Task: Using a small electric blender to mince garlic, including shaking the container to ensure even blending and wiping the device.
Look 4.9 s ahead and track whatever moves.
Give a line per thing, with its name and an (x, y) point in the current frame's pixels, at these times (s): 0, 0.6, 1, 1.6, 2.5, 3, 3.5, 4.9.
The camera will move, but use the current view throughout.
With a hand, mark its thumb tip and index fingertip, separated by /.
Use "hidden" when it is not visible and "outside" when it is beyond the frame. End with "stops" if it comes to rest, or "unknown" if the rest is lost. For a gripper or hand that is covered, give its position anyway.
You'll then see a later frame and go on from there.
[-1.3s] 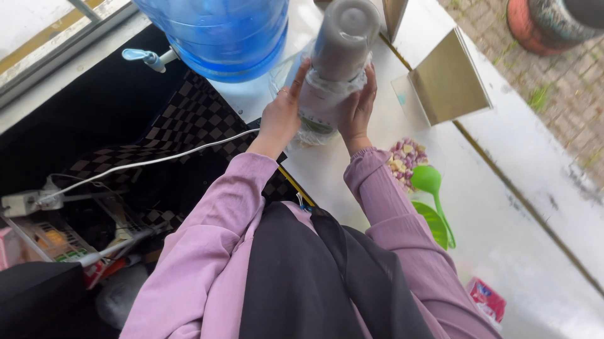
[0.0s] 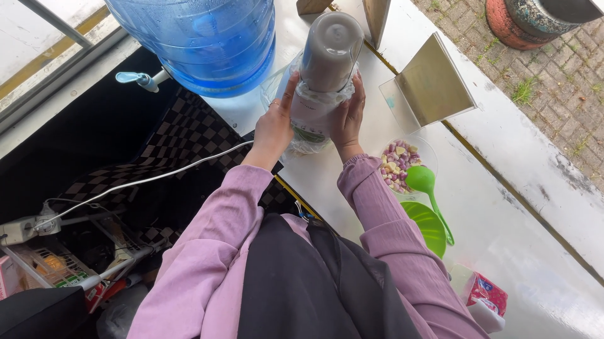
right hand: (348, 104)/(356, 78) (348, 104)/(357, 78) (349, 102)/(356, 80) (349, 88)/(355, 69) (351, 91)/(360, 70) (352, 94)/(360, 72) unknown

